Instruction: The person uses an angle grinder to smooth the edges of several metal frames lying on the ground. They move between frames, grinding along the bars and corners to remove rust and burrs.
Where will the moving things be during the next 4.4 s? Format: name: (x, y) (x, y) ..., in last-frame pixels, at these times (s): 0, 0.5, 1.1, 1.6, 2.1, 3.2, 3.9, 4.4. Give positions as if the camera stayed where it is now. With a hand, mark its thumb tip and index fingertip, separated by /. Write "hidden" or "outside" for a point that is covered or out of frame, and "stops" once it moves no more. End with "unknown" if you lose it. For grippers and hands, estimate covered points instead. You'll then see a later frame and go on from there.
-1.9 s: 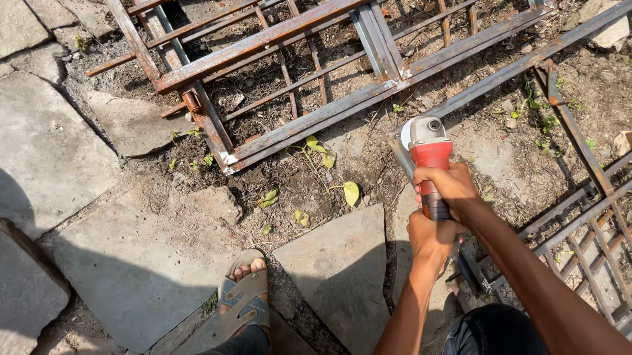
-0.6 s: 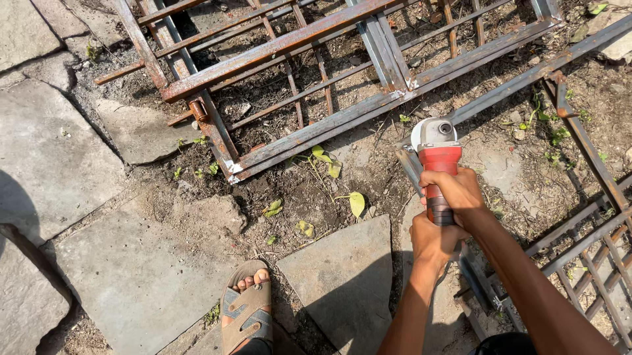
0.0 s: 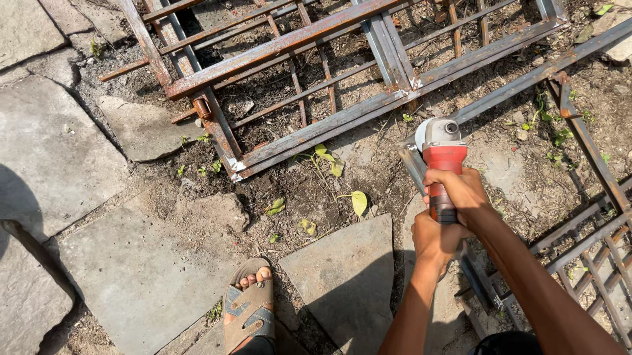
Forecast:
red angle grinder: (444, 164) (428, 113) (421, 108) (418, 109) (418, 106) (247, 187) (368, 197) outside
left hand: (471, 233)/(460, 226) (451, 176)/(439, 177) (435, 161)/(418, 165) (433, 160)/(419, 163) (432, 166)/(419, 167) (303, 226)/(295, 221) (397, 269)/(388, 250) outside
right hand: (426, 183)/(427, 181) (411, 125)/(412, 126) (401, 114)/(403, 117) (399, 113)/(402, 115) (397, 117)/(401, 122) (243, 211)/(249, 206) (352, 219)/(357, 212) outside

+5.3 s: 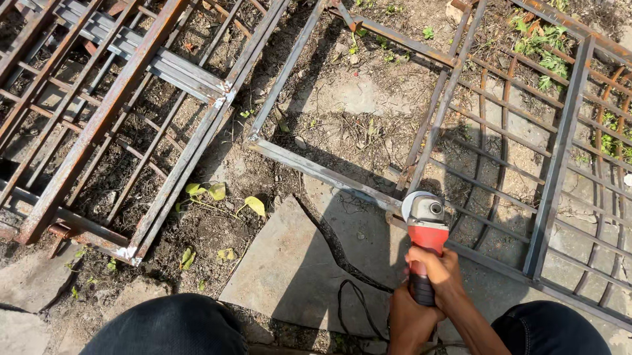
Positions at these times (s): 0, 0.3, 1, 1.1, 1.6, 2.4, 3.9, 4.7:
red angle grinder: (427, 243) (434, 262) (419, 261) (417, 263) (443, 266) (410, 273) (392, 264) (392, 262)
left hand: (450, 312)/(435, 297) (455, 330)/(438, 312) (444, 328)/(427, 309) (444, 329)/(425, 309) (452, 341)/(437, 325) (415, 333)/(402, 323) (384, 328)/(375, 314) (390, 318)/(377, 313)
right hand: (412, 258)/(414, 257) (418, 272)/(419, 273) (404, 273)/(407, 271) (404, 275)/(406, 272) (426, 275)/(426, 272) (396, 281)/(394, 280) (378, 271)/(374, 274) (378, 271)/(376, 270)

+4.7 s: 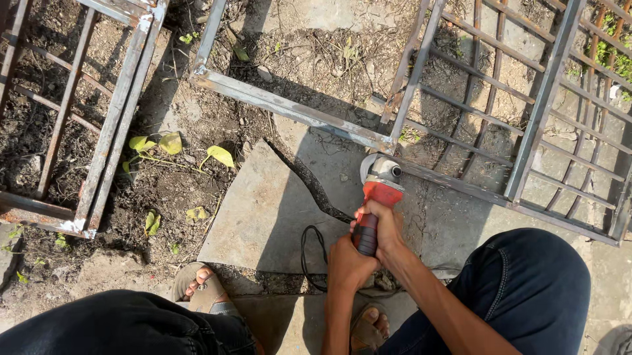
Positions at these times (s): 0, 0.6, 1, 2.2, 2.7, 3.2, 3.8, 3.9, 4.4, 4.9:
red angle grinder: (379, 198) (383, 198) (381, 198) (399, 207) (426, 199) (407, 189) (402, 184) (397, 178) (231, 74) (232, 78)
left hand: (379, 254)/(366, 250) (384, 258)/(371, 250) (383, 257)/(371, 249) (389, 265)/(379, 260) (419, 263)/(403, 248) (418, 250)/(402, 238) (412, 248)/(394, 234) (413, 243)/(393, 225) (307, 124)/(294, 126) (297, 114)/(288, 121)
right hand: (365, 208)/(362, 208) (368, 210)/(365, 209) (367, 210)/(365, 209) (384, 213)/(380, 213) (408, 210)/(405, 206) (388, 204)/(389, 197) (382, 198)/(381, 192) (376, 194)/(377, 186) (218, 98)/(226, 93) (229, 102)/(238, 98)

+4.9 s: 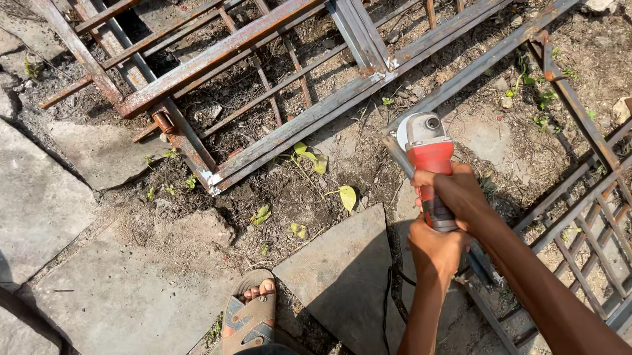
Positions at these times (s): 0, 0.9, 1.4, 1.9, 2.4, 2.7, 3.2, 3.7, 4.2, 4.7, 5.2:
red angle grinder: (432, 166) (427, 159) (426, 152) (424, 151) (422, 149) (421, 149) (422, 150) (483, 180) outside outside outside
left hand: (472, 228)/(454, 225) (470, 222)/(455, 218) (465, 215)/(452, 214) (460, 214)/(449, 211) (458, 215)/(446, 210) (460, 215)/(448, 208) (460, 217)/(447, 212) (499, 248)/(485, 245) outside outside outside
right hand: (417, 181)/(418, 179) (412, 173)/(415, 173) (410, 165)/(413, 165) (408, 163)/(413, 164) (406, 161)/(411, 163) (404, 163)/(408, 165) (406, 166)/(410, 167) (464, 191)/(460, 192) outside outside outside

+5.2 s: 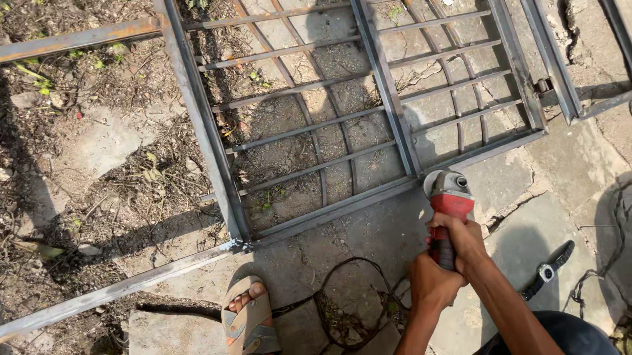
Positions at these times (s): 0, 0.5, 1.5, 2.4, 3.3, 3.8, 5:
red angle grinder: (449, 212) (443, 212) (440, 213) (440, 215) (445, 211) (441, 209) outside
left hand: (465, 276)/(450, 273) (461, 275)/(447, 269) (455, 273)/(444, 269) (454, 274)/(442, 271) (457, 270)/(448, 272) (457, 264)/(445, 264) (554, 23)/(379, 68)
right hand: (432, 223)/(435, 223) (428, 224)/(430, 226) (426, 223)/(427, 224) (426, 225)/(426, 225) (429, 223)/(430, 224) (427, 221)/(427, 221) outside

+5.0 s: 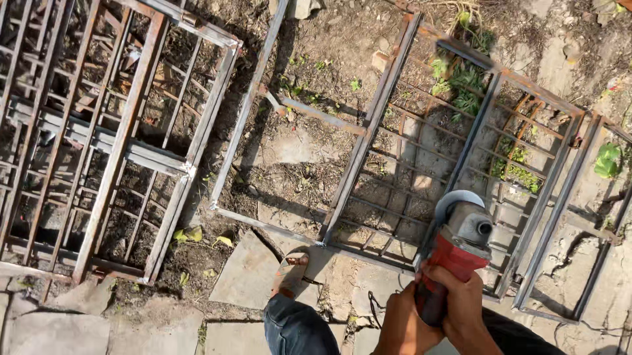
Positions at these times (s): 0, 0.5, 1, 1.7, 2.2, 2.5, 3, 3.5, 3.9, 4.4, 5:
red angle grinder: (452, 258) (465, 158) (413, 142) (391, 142) (391, 141) (391, 140) (392, 140) (392, 144) (392, 147) (391, 142) (392, 141)
left hand: (447, 317)/(428, 289) (487, 210)/(455, 200) (456, 165)/(442, 167) (431, 149)/(414, 149) (430, 148)/(418, 147) (431, 149)/(418, 151) (430, 149)/(420, 152) (430, 153)/(420, 154) (427, 154)/(414, 155) (429, 155)/(420, 156) (429, 154)/(422, 156)
right hand: (430, 270)/(433, 259) (452, 177)/(454, 169) (408, 163)/(407, 158) (393, 156)/(392, 150) stops

